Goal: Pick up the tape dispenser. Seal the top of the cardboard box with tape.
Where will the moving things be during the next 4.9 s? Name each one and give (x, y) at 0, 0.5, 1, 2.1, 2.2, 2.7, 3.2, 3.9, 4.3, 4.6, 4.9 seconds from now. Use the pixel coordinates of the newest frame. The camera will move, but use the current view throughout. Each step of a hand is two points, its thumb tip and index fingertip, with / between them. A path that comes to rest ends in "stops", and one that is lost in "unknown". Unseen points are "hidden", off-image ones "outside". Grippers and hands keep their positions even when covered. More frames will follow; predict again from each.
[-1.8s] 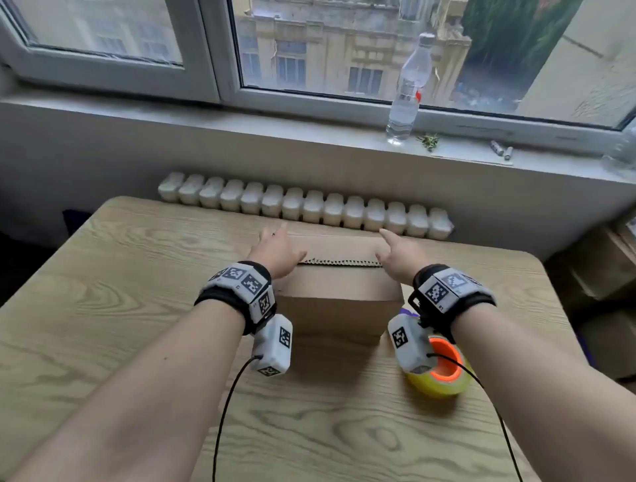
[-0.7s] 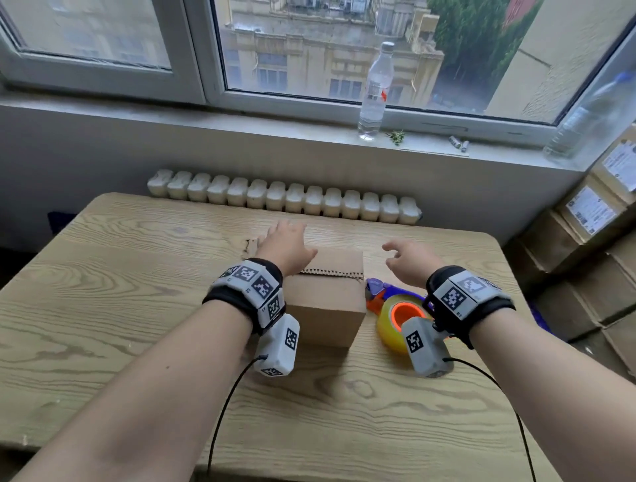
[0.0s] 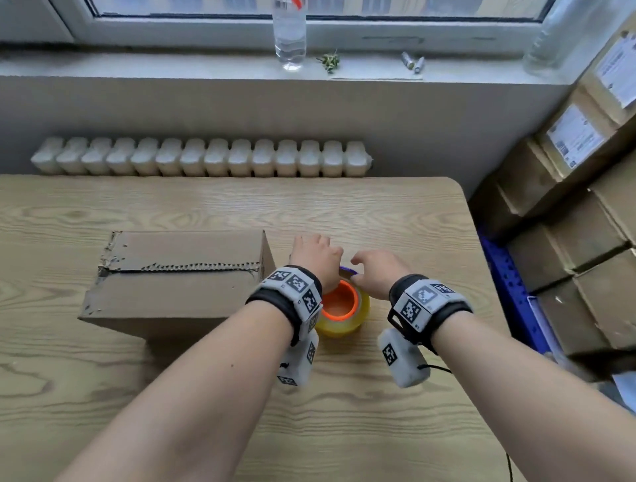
blue and orange tape dispenser with yellow roll: (340, 301) (339, 300) (372, 284) (245, 227) (223, 228) (135, 241) (67, 237) (15, 260) (26, 248) (40, 257) (55, 261)
left hand: (335, 269)/(336, 250) (333, 277)/(328, 261) (346, 255)/(340, 242) (178, 185)/(195, 207) (161, 195)/(174, 212) (102, 222)/(90, 230) (56, 231)/(49, 230) (48, 243)/(32, 248) (53, 242)/(54, 257) (75, 253)/(68, 270) (89, 276)/(109, 278)
right hand: (353, 275)/(352, 261) (347, 290)/(350, 281) (385, 267)/(387, 251) (280, 219)/(277, 189) (260, 221)/(259, 189) (177, 236)/(175, 197) (102, 246)/(79, 185) (82, 257)/(26, 204) (92, 237)/(31, 202) (97, 247)/(43, 209) (108, 249)/(56, 214)

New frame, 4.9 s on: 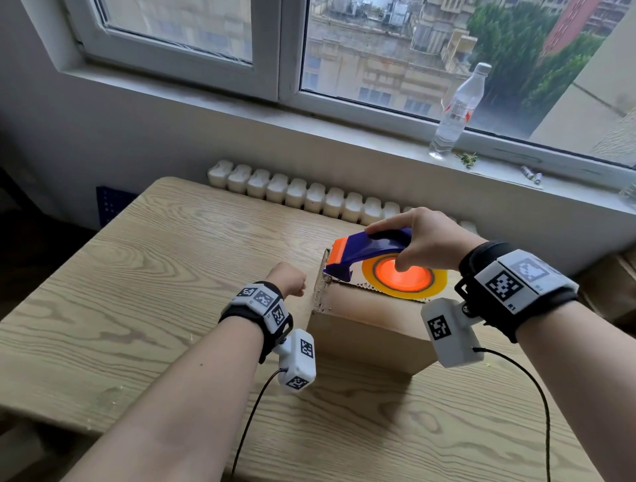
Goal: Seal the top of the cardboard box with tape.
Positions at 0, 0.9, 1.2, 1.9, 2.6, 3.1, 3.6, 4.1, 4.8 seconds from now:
blue and orange tape dispenser with yellow roll: (388, 263) (386, 271) (399, 273) (421, 279) (428, 284) (432, 288) (472, 286) (465, 296) (465, 295)
left hand: (302, 278)/(302, 284) (316, 279)/(313, 275) (317, 288)/(328, 247) (361, 335)/(356, 257) (357, 331)/(358, 252) (354, 328)/(354, 253) (360, 333)/(360, 256) (394, 331)/(371, 251) (421, 332)/(390, 260)
right hand: (402, 263)/(361, 230) (399, 270)/(361, 238) (413, 276)/(381, 234) (432, 284)/(400, 241) (443, 290)/(406, 249) (454, 297)/(411, 250) (499, 294)/(450, 247) (490, 304)/(442, 262) (480, 307)/(446, 249)

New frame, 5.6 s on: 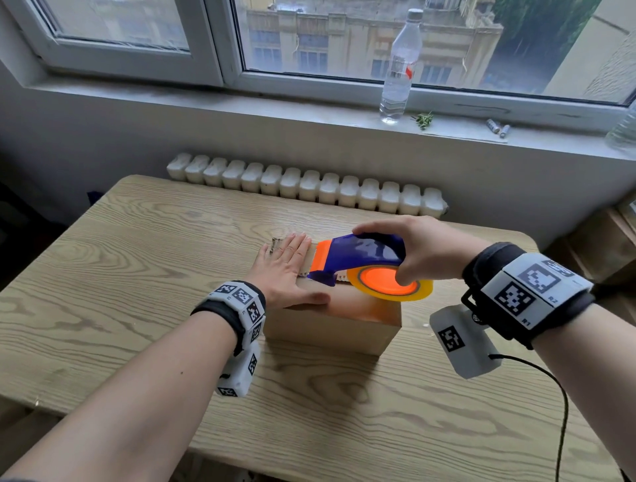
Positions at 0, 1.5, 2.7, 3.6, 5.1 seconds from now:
blue and orange tape dispenser with yellow roll: (373, 266) (460, 272) (556, 315) (543, 301) (625, 319)
left hand: (331, 297)/(308, 237) (390, 304)/(359, 243) (399, 306)/(361, 244) (420, 295)/(406, 240) (422, 295)/(400, 238)
right hand: (400, 274)/(351, 229) (442, 270)/(396, 230) (501, 286)/(447, 248) (475, 287)/(465, 265) (547, 309)/(515, 283)

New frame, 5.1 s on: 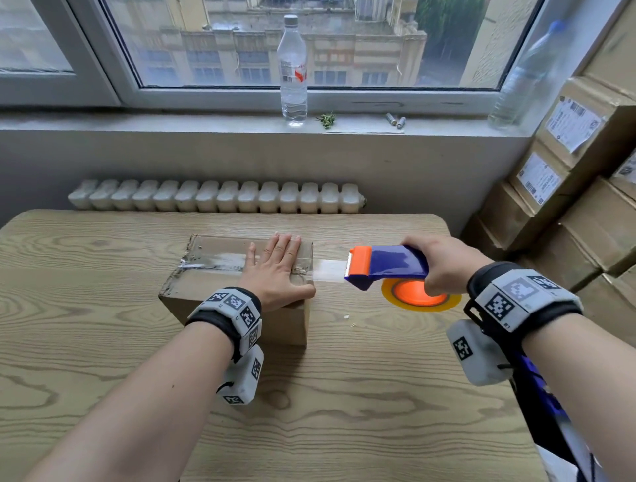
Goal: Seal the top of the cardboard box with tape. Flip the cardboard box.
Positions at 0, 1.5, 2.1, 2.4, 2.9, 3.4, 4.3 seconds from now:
brown cardboard box: (238, 283) (238, 283) (238, 283) (224, 280) (217, 281) (205, 260) (218, 254)
blue and orange tape dispenser with yellow roll: (402, 275) (360, 286) (331, 271) stops
left hand: (316, 288)/(299, 235) (327, 276)/(316, 228) (266, 257)/(224, 220) (243, 270)/(204, 224) (185, 248)/(177, 250) (177, 272)/(169, 273) (287, 226)/(289, 204)
right hand: (426, 280)/(399, 260) (379, 294)/(379, 289) (331, 247)/(340, 249) (249, 273)/(293, 239) (298, 247)/(305, 228) (266, 250)/(291, 217) (338, 239)/(330, 226)

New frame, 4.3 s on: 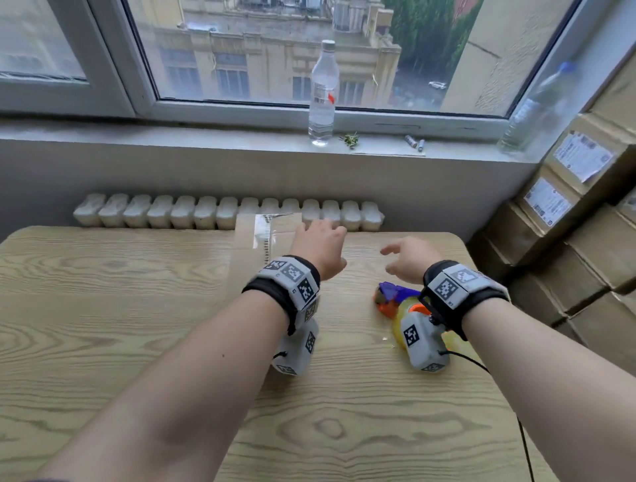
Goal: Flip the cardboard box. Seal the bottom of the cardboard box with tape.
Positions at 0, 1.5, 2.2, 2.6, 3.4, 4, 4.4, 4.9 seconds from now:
blue and orange tape dispenser with yellow roll: (405, 310) (412, 290) (328, 269) (285, 293) (307, 298) (303, 297) (297, 301) (296, 300)
left hand: (345, 254)/(342, 231) (363, 258)/(356, 273) (273, 249)/(269, 256) (226, 275)/(219, 283) (212, 290)/(201, 310) (216, 290)/(200, 313) (224, 293)/(213, 316) (227, 302)/(213, 315)
right hand: (393, 266)/(379, 252) (425, 290)/(418, 273) (342, 272)/(325, 234) (311, 289)/(273, 246) (325, 290)/(277, 260) (318, 286)/(272, 261) (313, 287)/(273, 268) (309, 287)/(273, 267)

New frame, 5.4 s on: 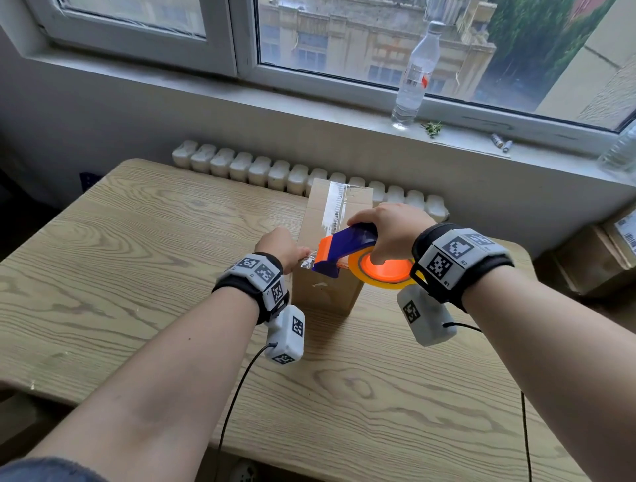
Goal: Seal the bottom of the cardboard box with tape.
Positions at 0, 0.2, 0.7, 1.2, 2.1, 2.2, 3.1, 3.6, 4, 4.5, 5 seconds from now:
blue and orange tape dispenser with yellow roll: (369, 255) (370, 256) (387, 259) (413, 269) (411, 274) (415, 275) (465, 292) (471, 297) (498, 304) (460, 304) (448, 314)
left hand: (310, 249)/(294, 262) (313, 246)/(294, 261) (315, 247)/(296, 267) (322, 249)/(300, 265) (357, 253)/(317, 223) (360, 254)/(318, 223) (387, 265)/(343, 222) (407, 270)/(387, 234) (409, 271)/(388, 236) (408, 280)/(384, 235) (408, 284)/(384, 235)
right hand: (376, 253)/(348, 224) (376, 256)/(354, 229) (403, 263)/(365, 228) (433, 277)/(391, 239) (435, 288)/(397, 253) (438, 291)/(401, 251) (492, 304)/(449, 266) (501, 307)/(466, 275) (533, 321)/(494, 284) (473, 305)/(454, 283) (469, 308)/(449, 305)

